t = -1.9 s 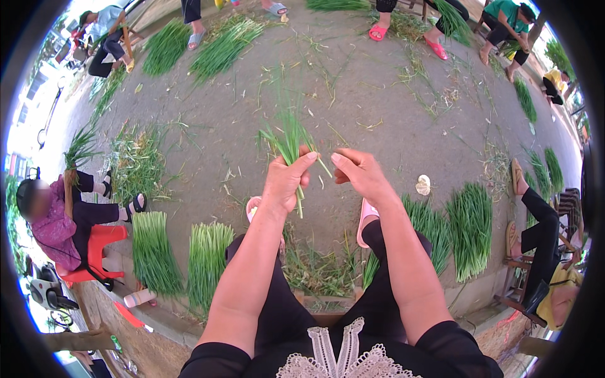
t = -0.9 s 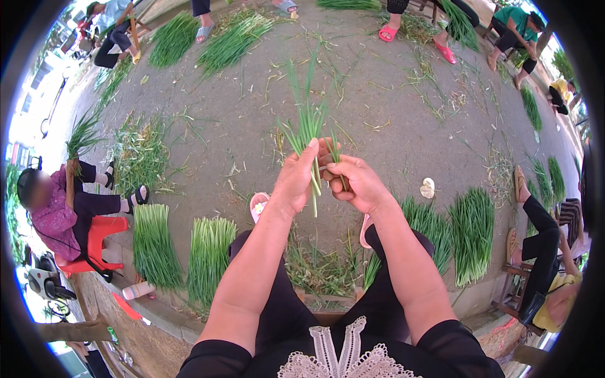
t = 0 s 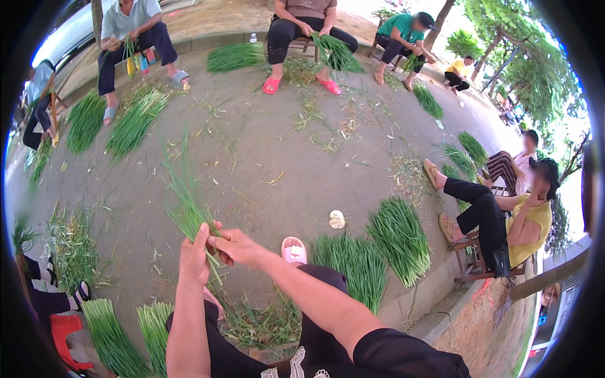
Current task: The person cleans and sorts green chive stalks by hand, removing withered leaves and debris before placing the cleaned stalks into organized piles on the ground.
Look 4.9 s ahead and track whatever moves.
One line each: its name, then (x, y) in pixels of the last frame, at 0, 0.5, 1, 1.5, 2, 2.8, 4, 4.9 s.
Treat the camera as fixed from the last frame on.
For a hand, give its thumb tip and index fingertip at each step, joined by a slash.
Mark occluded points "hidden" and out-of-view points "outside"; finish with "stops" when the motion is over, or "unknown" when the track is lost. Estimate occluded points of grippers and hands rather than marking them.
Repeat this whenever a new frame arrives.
small handful of loose chive leaves: (221, 227) (218, 225) (257, 194) hidden hidden (229, 220) hidden hidden
left hand: (205, 224)/(216, 226) (207, 225)/(211, 225) (203, 225)/(209, 224) (203, 230)/(204, 226) (206, 230)/(206, 223) (212, 228)/(210, 222) (203, 229)/(209, 228) (197, 224)/(201, 222)
right hand: (209, 236)/(215, 253) (217, 228)/(214, 239) (247, 200)/(243, 209) (214, 237)/(222, 250) (216, 232)/(225, 247) (224, 226)/(227, 240) (211, 236)/(211, 247) (219, 229)/(227, 243)

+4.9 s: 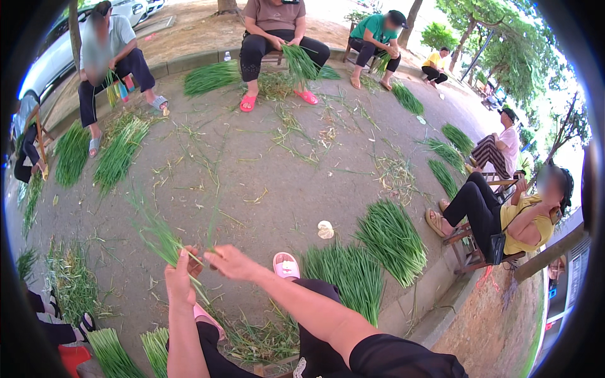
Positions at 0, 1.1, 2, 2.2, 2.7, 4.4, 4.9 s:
bunch of green chive stalks: (172, 249) (185, 248) (188, 249) (193, 248) (180, 247) (170, 250) (176, 249)
left hand: (183, 251)/(188, 249) (193, 254)/(199, 251) (197, 254)/(204, 252) (201, 256)/(208, 255) (192, 250)/(201, 245) (182, 252)/(182, 254) (190, 254)/(189, 255)
right hand: (205, 255)/(214, 267) (207, 267)/(211, 271) (206, 269)/(210, 277) (208, 270)/(207, 277) (214, 241)/(216, 247) (202, 274)/(215, 278) (207, 275)/(219, 278)

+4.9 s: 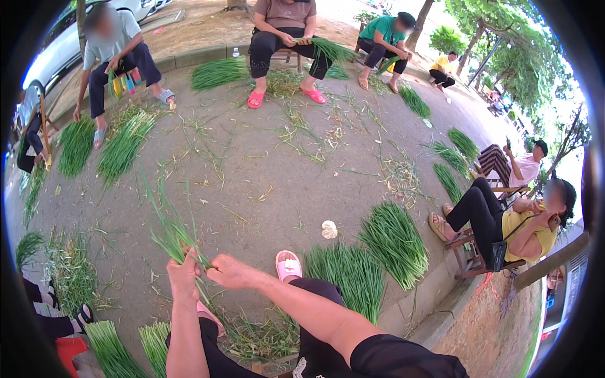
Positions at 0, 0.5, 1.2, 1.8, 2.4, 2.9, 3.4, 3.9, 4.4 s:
small handful of loose chive leaves: hidden hidden (216, 255) hidden hidden (213, 261) (210, 264) (229, 236) hidden
left hand: (194, 249)/(193, 250) (196, 249)/(196, 248) (195, 249)/(195, 249) (198, 249)/(199, 251) (201, 250)/(201, 251) (204, 250)/(204, 252) (204, 249)/(207, 254) (201, 250)/(204, 251) (201, 249)/(202, 250)
right hand: (211, 271)/(222, 275) (211, 274)/(218, 277) (212, 257)/(220, 264) (210, 266)/(219, 276) (213, 268)/(222, 274) (213, 269)/(217, 272) (209, 271)/(216, 272) (221, 243)/(223, 249) (208, 267)/(213, 276)

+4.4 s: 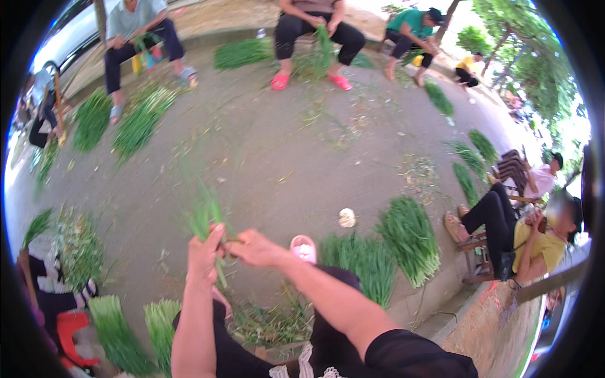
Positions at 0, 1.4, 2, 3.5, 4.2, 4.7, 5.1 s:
bunch of green chive stalks: (207, 222) (219, 222) (218, 222) (144, 236) (212, 223) (216, 222) (218, 222)
small handful of loose chive leaves: hidden (250, 223) (249, 224) (275, 227) (258, 220) (246, 215) (246, 219)
left hand: (220, 228)/(220, 229) (237, 235)/(241, 233) (236, 237)/(240, 236) (161, 231)/(162, 230) (230, 240)/(231, 237) (233, 238)/(233, 236) (235, 239)/(235, 237)
right hand: (225, 248)/(229, 257) (245, 233)/(250, 243) (244, 234)/(250, 244) (269, 241)/(272, 244) (234, 218)/(234, 230) (236, 223)/(234, 229) (238, 226)/(241, 236)

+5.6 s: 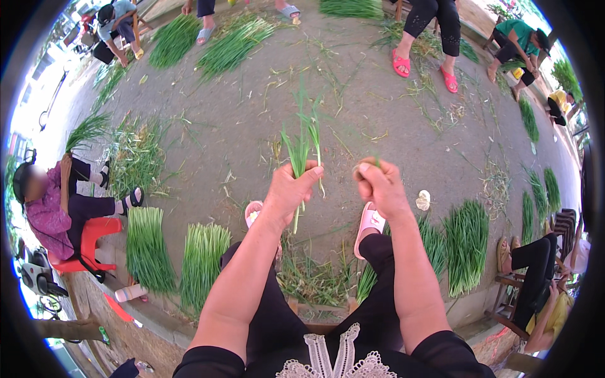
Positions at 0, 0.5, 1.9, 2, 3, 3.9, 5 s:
bunch of green chive stalks: (301, 158) (315, 161) (320, 160) (333, 161) (313, 163) stops
small handful of loose chive leaves: (376, 163) (365, 164) (367, 153) (360, 160) (366, 155) (362, 159) (370, 156)
left hand: (321, 170)/(320, 168) (333, 178)/(333, 176) (328, 166)/(340, 181) (336, 176)/(342, 193) (332, 172)/(335, 172) (335, 176)/(336, 172) (328, 167)/(331, 165)
right hand: (361, 166)/(359, 177) (355, 159)/(350, 171) (358, 158)/(359, 170) (348, 165)/(353, 181) (362, 154)/(350, 164) (344, 168)/(346, 176) (353, 166)/(353, 170)

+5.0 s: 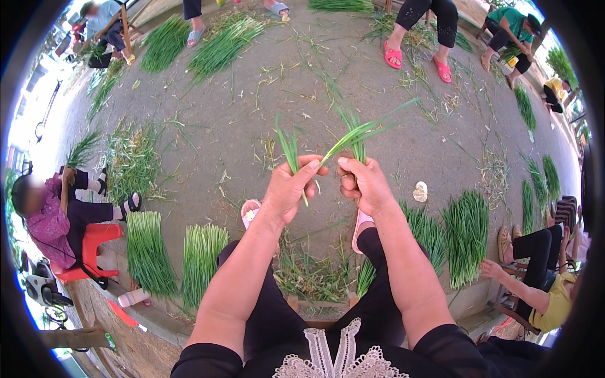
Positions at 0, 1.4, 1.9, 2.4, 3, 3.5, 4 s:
bunch of green chive stalks: (298, 159) (315, 163) (333, 153) (363, 153) (330, 155) (299, 159) (292, 152)
small handful of loose chive leaves: (359, 149) (358, 147) (347, 153) (366, 143) hidden hidden hidden
left hand: (316, 162)/(320, 160) (336, 181)/(337, 185) (339, 195)/(338, 194) (313, 160)/(325, 163) (314, 164)/(323, 167) (286, 150)/(304, 150) (298, 154)/(303, 147)
right hand: (342, 159)/(342, 164) (347, 154)/(342, 158) (334, 168)/(340, 178) (357, 147)/(353, 155) (322, 170)/(320, 184) (298, 179)/(295, 182) (296, 194)/(295, 194)

